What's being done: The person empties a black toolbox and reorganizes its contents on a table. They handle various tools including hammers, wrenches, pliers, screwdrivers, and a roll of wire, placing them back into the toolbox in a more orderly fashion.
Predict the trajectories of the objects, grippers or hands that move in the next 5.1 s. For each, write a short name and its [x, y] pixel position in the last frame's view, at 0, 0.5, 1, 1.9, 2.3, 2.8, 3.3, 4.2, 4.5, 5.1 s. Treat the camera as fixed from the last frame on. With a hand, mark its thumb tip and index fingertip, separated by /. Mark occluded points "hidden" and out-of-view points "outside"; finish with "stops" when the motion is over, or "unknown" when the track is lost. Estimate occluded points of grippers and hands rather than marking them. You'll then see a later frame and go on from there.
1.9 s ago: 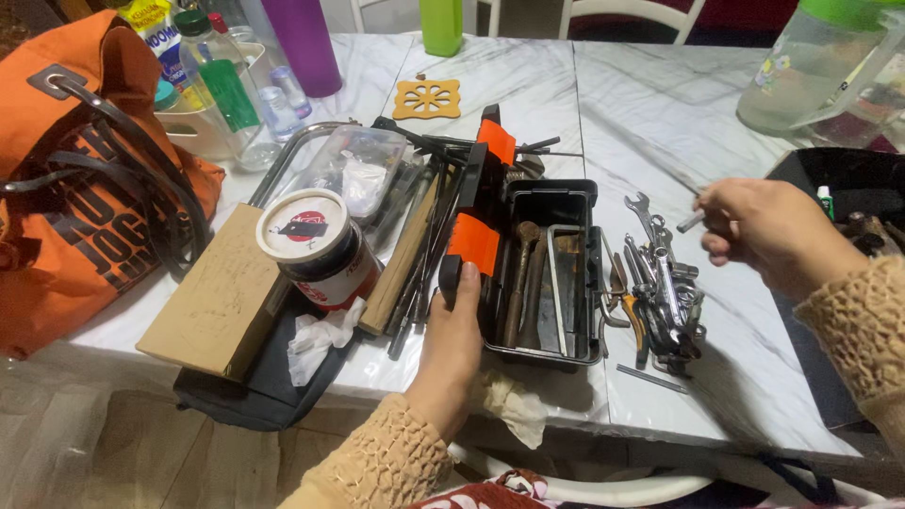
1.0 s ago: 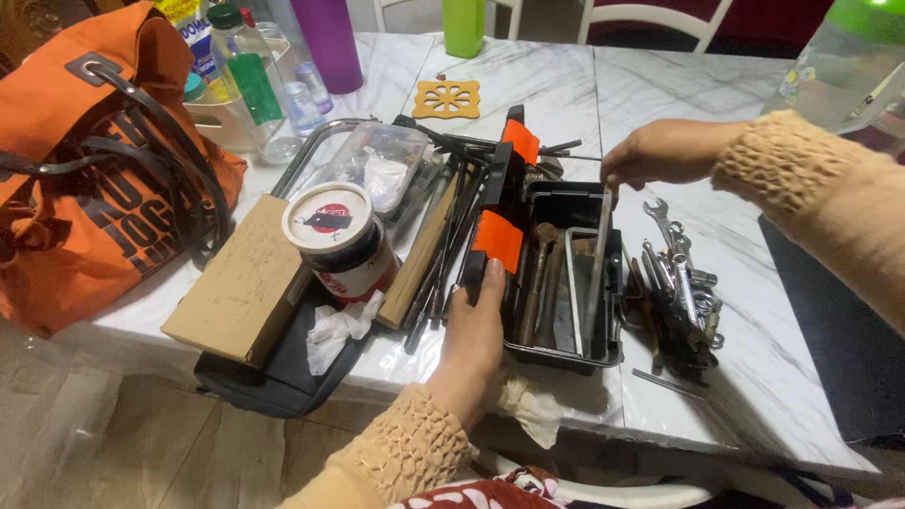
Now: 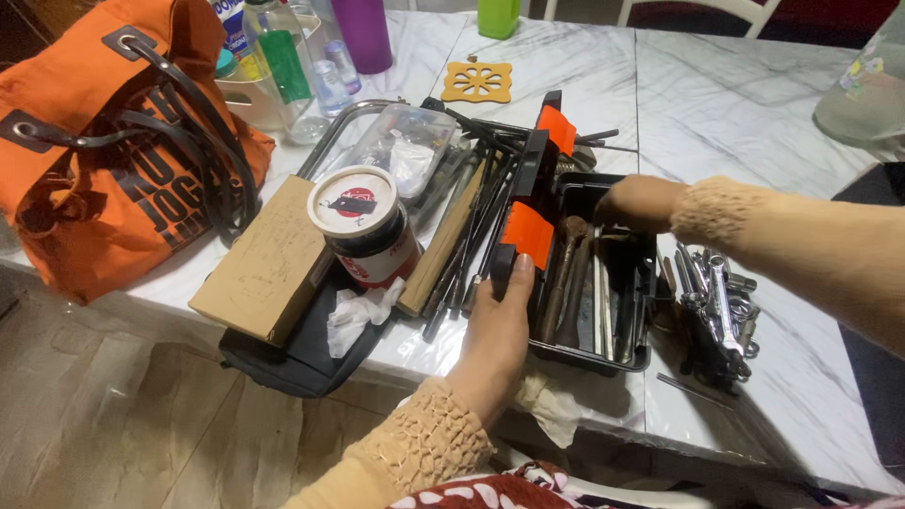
dark medium hex key: hidden hidden [692, 273] [623, 272] [605, 266] [602, 271] [621, 278] [624, 304] stops
thin silver hex key: [660, 265] [660, 265] [660, 265] [660, 265] [660, 265] [660, 265] [660, 265] [660, 265] [660, 265] [720, 192]
left hand: [522, 259]/[508, 278] [503, 261]/[503, 279] [505, 259]/[499, 277] [520, 262]/[511, 286] [513, 260]/[492, 283] [527, 265]/[488, 290] [518, 264]/[505, 281] [486, 261]/[501, 277] [485, 264]/[501, 283] [486, 266]/[518, 297]
right hand: [605, 224]/[597, 224] [679, 200]/[667, 196] [688, 286]/[689, 296] [612, 239]/[615, 250] [607, 250]/[599, 254] [605, 258]/[599, 259] [619, 253]/[626, 257] [703, 399]/[710, 396] [696, 319]/[707, 324] [723, 231]/[721, 234]

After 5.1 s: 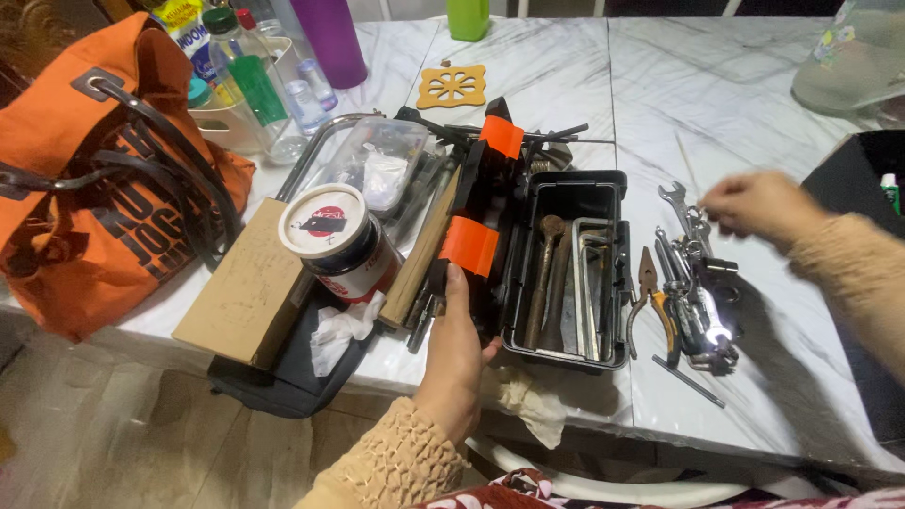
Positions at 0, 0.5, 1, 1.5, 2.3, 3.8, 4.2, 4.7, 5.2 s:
thin silver hex key: [689, 170] [591, 272] [584, 269] [606, 308] stops
large combination wrench: [687, 226] [687, 226] [687, 226] [687, 226] [687, 226] [687, 226] [691, 227] [686, 230] [703, 244]
shiny chrome wrench: [706, 298] [706, 298] [706, 298] [706, 298] [716, 258] [726, 221] stops
small black socket: hidden hidden hidden hidden hidden [723, 362] [723, 362] [723, 362] [813, 358]
left hand: [451, 269]/[492, 296] [453, 268]/[479, 293] [453, 265]/[471, 283] [458, 265]/[478, 279] [460, 264]/[482, 282] [463, 267]/[474, 281] stops
right hand: [698, 208]/[698, 211] [583, 234]/[578, 235] [584, 240]/[568, 225] [714, 274]/[731, 287] [716, 258]/[711, 269] [699, 265]/[724, 269] [719, 260]/[733, 258] [709, 259]/[712, 248] [802, 364]/[812, 373]

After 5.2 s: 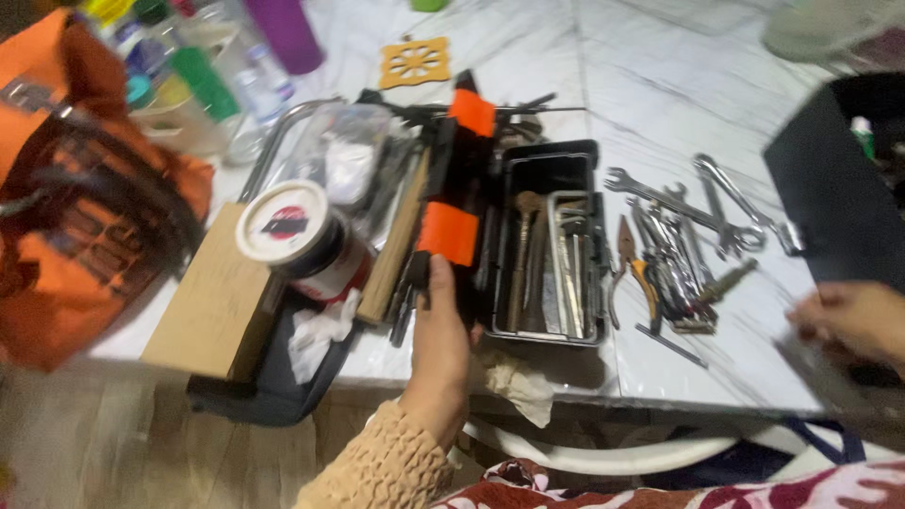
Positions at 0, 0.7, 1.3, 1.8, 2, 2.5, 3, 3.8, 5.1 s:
large combination wrench: [683, 209] [673, 204] [722, 141] [628, 233] [571, 269] [551, 245] [566, 270] stops
small open-end wrench: [686, 223] [686, 223] [686, 223] [686, 223] [686, 223] [686, 223] [686, 223] [692, 223] [693, 257]
left hand: [438, 259]/[453, 268] [458, 254]/[472, 268] [467, 255]/[452, 267] [458, 263]/[483, 273] [466, 267]/[474, 271] [472, 273]/[496, 291] [475, 274]/[481, 285] [470, 274]/[480, 279] [475, 278]/[466, 293]
right hand: [787, 315]/[797, 323] [686, 213]/[684, 195] [705, 140]/[704, 150] [598, 204]/[591, 213] [556, 239]/[558, 248] [564, 248]/[572, 241] [576, 217]/[573, 214] [692, 239]/[736, 234] [698, 237]/[713, 247]

